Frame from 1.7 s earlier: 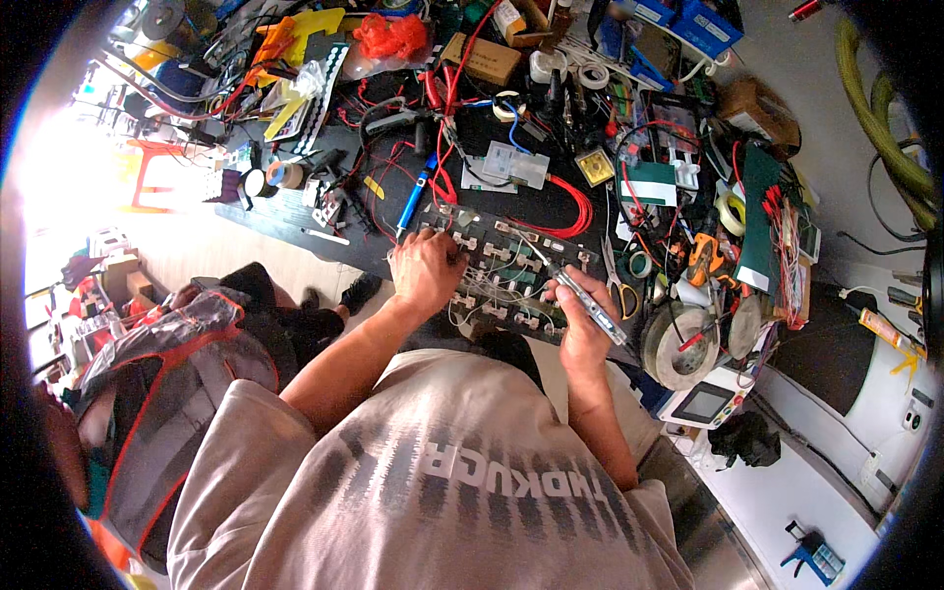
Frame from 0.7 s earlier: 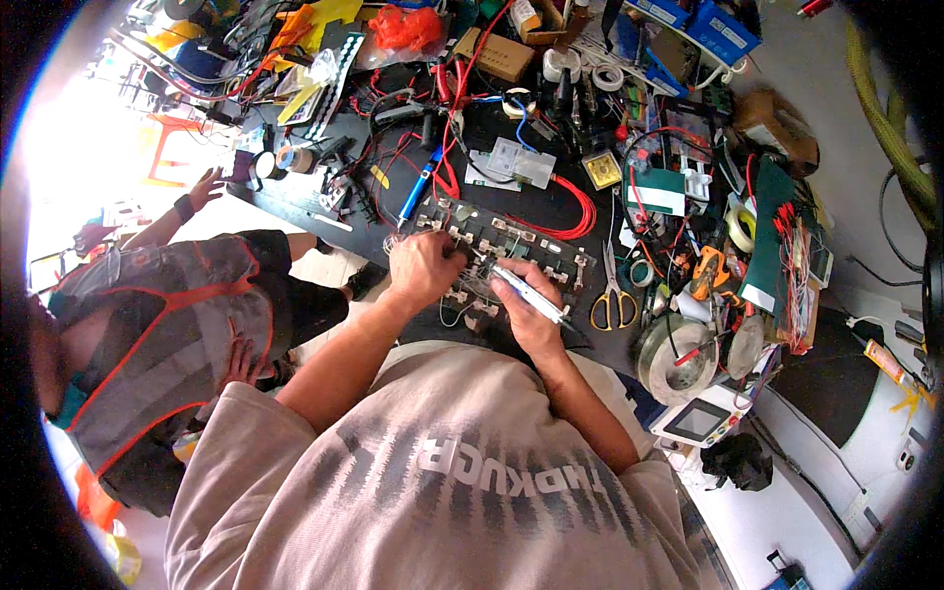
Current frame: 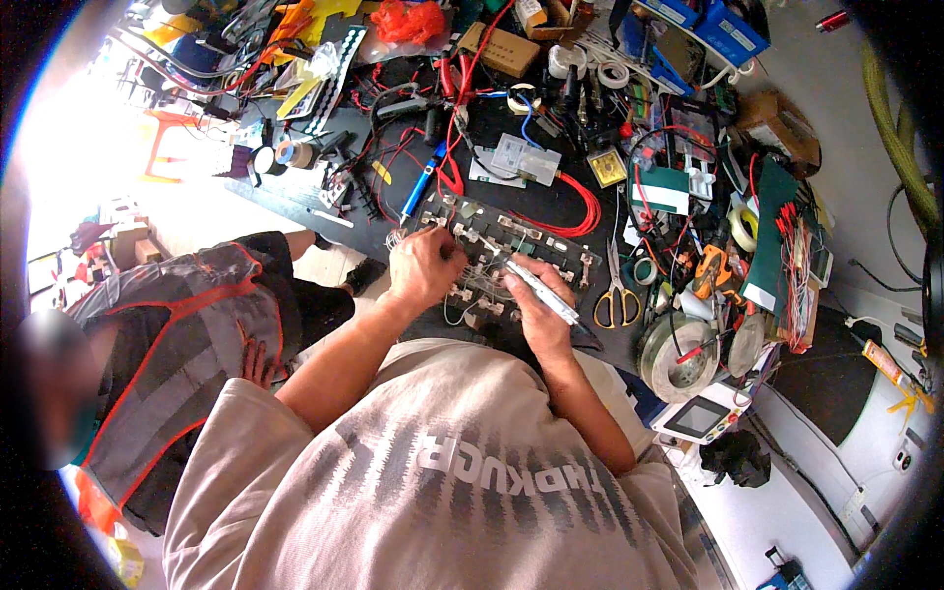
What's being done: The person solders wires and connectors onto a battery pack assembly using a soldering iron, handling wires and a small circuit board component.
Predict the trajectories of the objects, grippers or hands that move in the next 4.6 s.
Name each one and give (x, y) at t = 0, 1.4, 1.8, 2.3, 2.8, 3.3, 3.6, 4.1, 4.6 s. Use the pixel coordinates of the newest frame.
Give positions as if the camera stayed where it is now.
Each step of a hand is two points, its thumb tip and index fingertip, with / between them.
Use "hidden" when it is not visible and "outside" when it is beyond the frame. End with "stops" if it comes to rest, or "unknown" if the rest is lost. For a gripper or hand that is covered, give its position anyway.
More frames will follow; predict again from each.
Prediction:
silver soldering iron: (534, 286) (580, 305) (571, 301) (558, 299) (560, 300) (598, 309) (593, 311) (580, 294) (578, 291)
white wire harness with connector: (466, 274) (426, 251) (420, 250) (419, 249) (419, 249) (422, 250) stops
left hand: (459, 256)/(448, 248) (490, 271)/(477, 267) (494, 270)/(476, 263) (493, 270)/(477, 265) (492, 273)/(476, 268) (493, 271)/(480, 262) (503, 270)/(493, 260) stops
right hand: (513, 278)/(515, 261) (560, 295)/(568, 279) (550, 292)/(554, 277) (535, 291)/(537, 275) (537, 291)/(540, 275) (580, 300)/(584, 286) (575, 301)/(581, 287) (559, 281)/(566, 266) (557, 279)/(562, 263)

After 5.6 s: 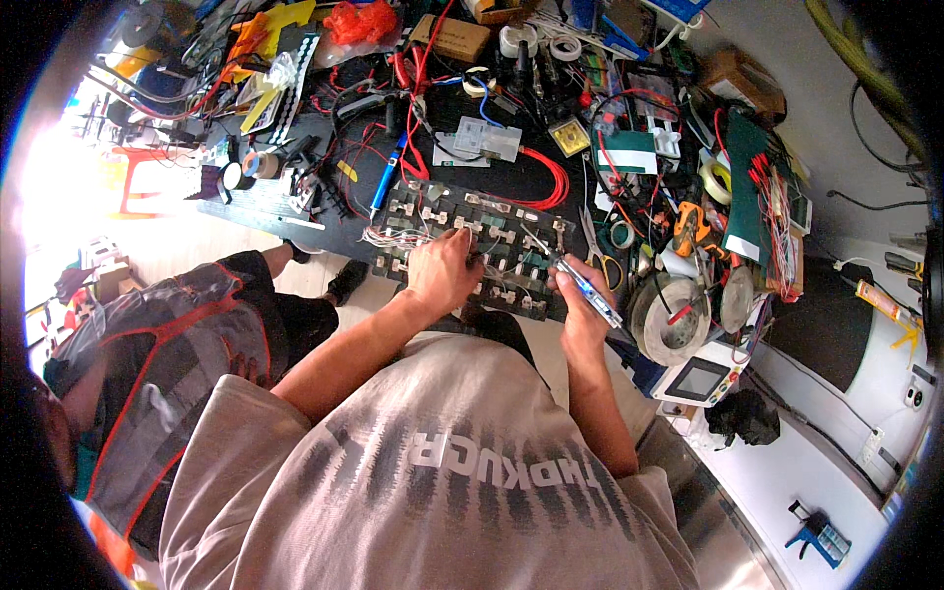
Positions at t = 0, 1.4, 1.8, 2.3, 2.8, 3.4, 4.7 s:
silver soldering iron: (581, 285) (561, 285) (562, 286) (581, 284) (585, 275) (558, 265) (498, 233)
white wire harness with connector: (403, 240) (404, 241) (405, 242) (399, 244) (431, 255) (443, 262) (434, 263)
left hand: (478, 262)/(464, 251) (484, 264)/(470, 257) (482, 267)/(469, 259) (473, 263)/(465, 252) (407, 214)/(407, 211) (432, 232)/(421, 233) (417, 235)/(409, 234)
right hand: (562, 275)/(568, 259) (541, 279)/(544, 264) (543, 280)/(545, 265) (568, 278)/(573, 261) (570, 266)/(577, 249) (540, 255)/(548, 238) (468, 224)/(471, 213)

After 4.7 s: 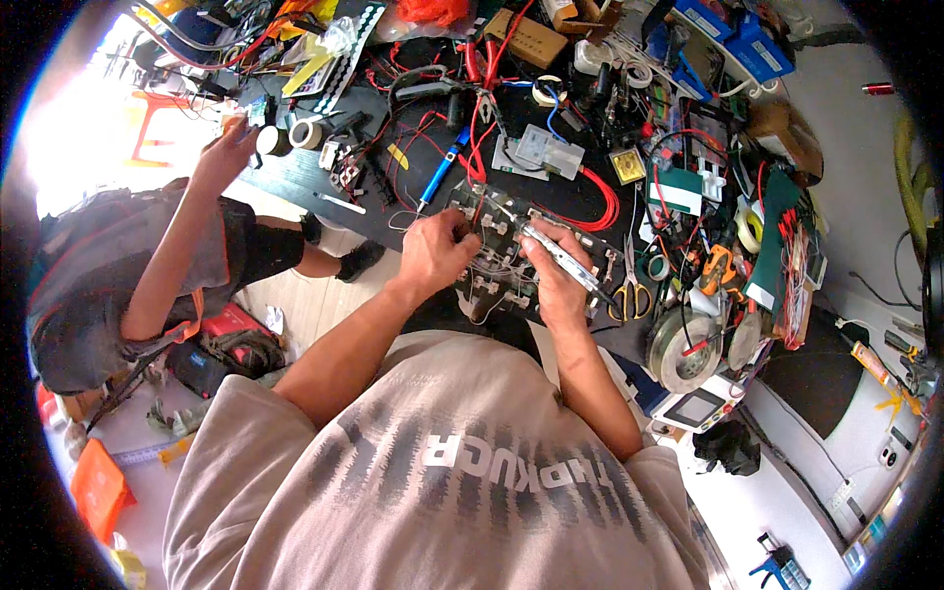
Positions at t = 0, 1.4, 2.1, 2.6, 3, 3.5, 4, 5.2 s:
silver soldering iron: (556, 254) (545, 250) (542, 253) (590, 258) (621, 289) (640, 315) (595, 357) (586, 387)
white wire harness with connector: (484, 270) (490, 272) (486, 272) (478, 261) (465, 252) (453, 248) (461, 254) (311, 48)
left hand: (471, 240)/(461, 236) (479, 248)/(466, 237) (478, 248)/(468, 236) (455, 229)/(448, 227) (393, 183)/(390, 199) (322, 181)/(329, 179) (415, 251)/(428, 226) (271, 39)/(287, 42)
right hand: (530, 241)/(531, 228) (521, 237)/(526, 225) (519, 240)/(524, 226) (571, 247)/(578, 228) (611, 281)/(617, 265) (634, 317)/(642, 294) (593, 363)/(608, 341) (586, 385)/(603, 362)

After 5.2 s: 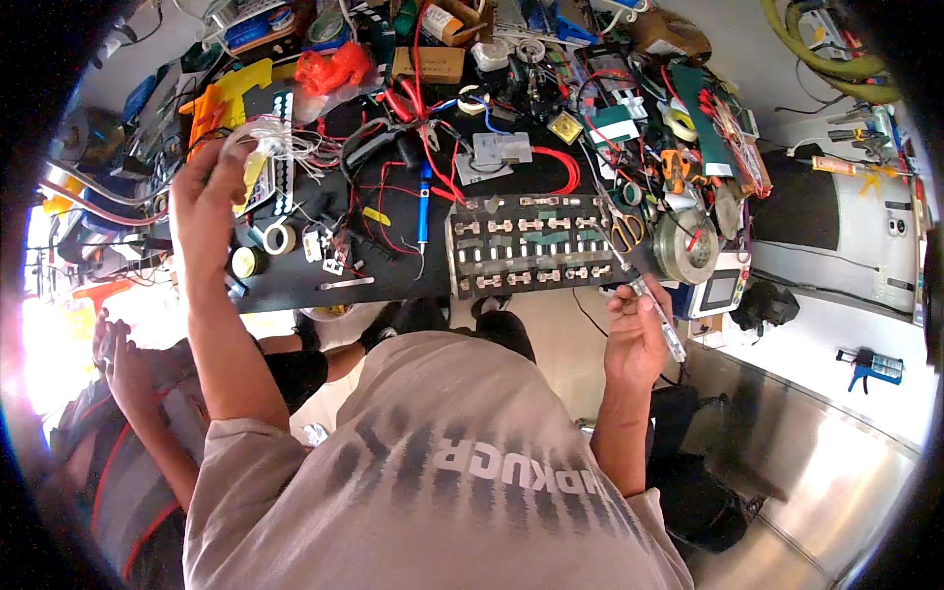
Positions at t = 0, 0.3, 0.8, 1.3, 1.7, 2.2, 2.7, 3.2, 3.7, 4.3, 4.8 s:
silver soldering iron: (649, 302) (652, 286) (659, 270) (681, 227) (679, 191) (665, 193) (647, 176) (632, 168) (627, 163) (620, 155) (613, 148)
white wire harness with connector: (280, 139) (234, 100) (170, 46) (229, 91) (337, 225) (386, 287) (350, 291) (354, 298) (352, 286) (341, 281) (197, 403)
left hand: (237, 142)/(250, 142) (170, 115)/(196, 116) unknown
right hand: (650, 300)/(649, 278) (673, 304)/(664, 283) (677, 279)/(667, 263) (702, 238)/(693, 226) (701, 197)/(687, 187) (689, 193)/(675, 181) (670, 182)/(656, 170) (658, 170)/(644, 165) (652, 163)/(639, 159) (647, 156)/(632, 150) (642, 144)/(625, 136)

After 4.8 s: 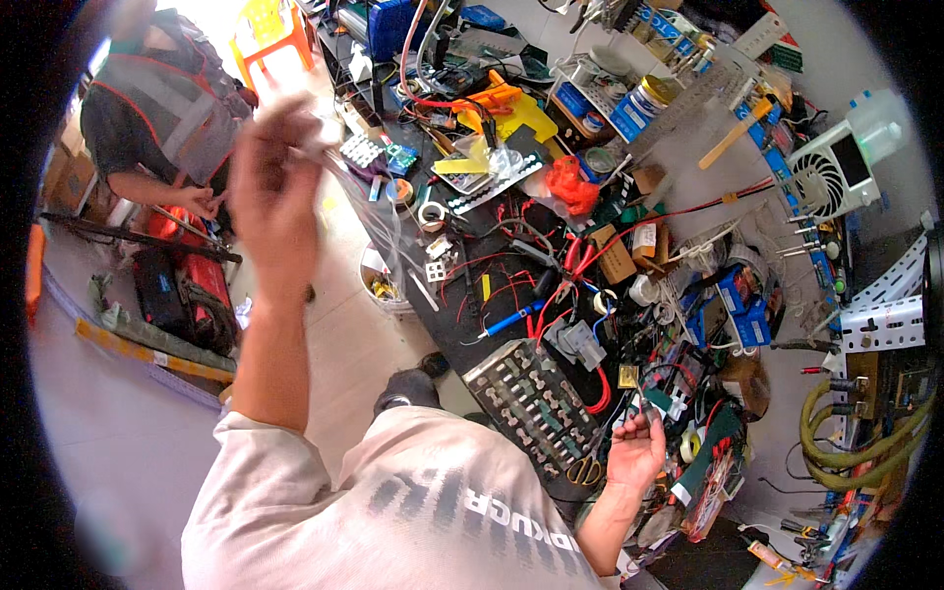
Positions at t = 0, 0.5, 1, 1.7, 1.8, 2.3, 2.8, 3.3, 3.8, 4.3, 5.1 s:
silver soldering iron: (643, 409) (648, 387) (629, 364) (616, 458) (622, 474) (691, 508) (640, 408) (630, 378) (626, 371) (643, 395) (637, 392)
white wire harness with connector: (361, 206) (312, 294) (360, 270) hidden hidden hidden hidden hidden hidden hidden hidden
left hand: (306, 142)/(305, 114) (284, 242)/(298, 241) (342, 257)/(350, 257) (447, 330)/(434, 339) (474, 335)/(461, 342) (467, 383)/(458, 382) (376, 409)/(373, 414) (352, 401)/(350, 403) (338, 402)/(339, 405) (358, 382)/(357, 388) (373, 392)/(371, 391)
right hand: (660, 422)/(656, 409) (662, 395)/(654, 383) (642, 370)/(636, 357) (616, 453)/(618, 447) (620, 466)/(625, 468) (692, 505)/(695, 504) (640, 400)/(638, 398) (634, 383)/(632, 381) (621, 363)/(618, 363) (617, 440)/(615, 438) (626, 402)/(627, 405)

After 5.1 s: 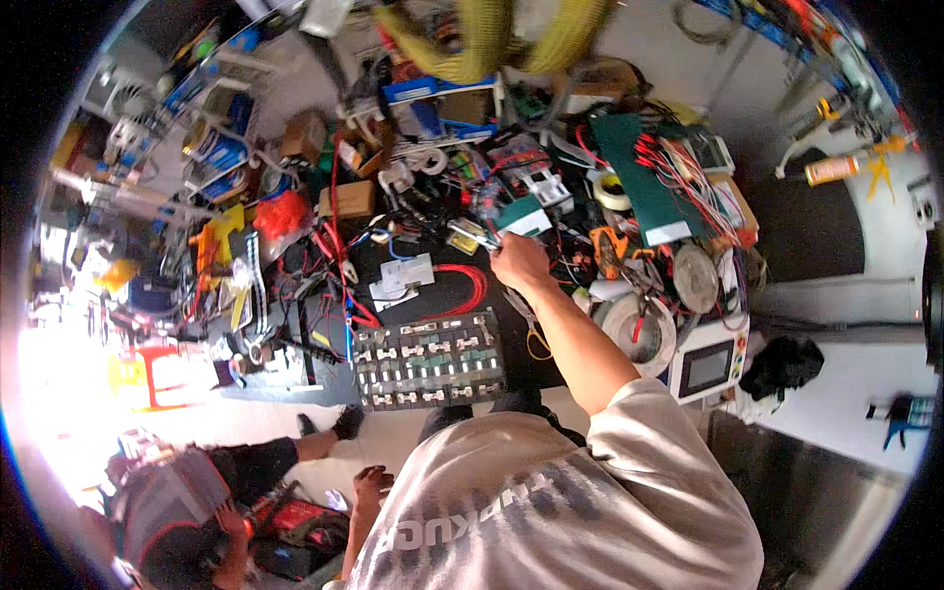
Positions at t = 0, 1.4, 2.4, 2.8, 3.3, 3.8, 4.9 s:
left hand: (376, 466)/(381, 464) (383, 456)/(390, 456) (354, 495)/(363, 492) (394, 530)/(403, 527) (359, 463)/(367, 461) (353, 332)/(353, 333) (329, 350)/(333, 348)
right hand: (494, 252)/(505, 248) (656, 188)/(651, 171) (478, 359)/(478, 331) (406, 368)/(405, 343) (514, 349)/(520, 335) (605, 324)/(606, 316) (630, 212)/(634, 213)

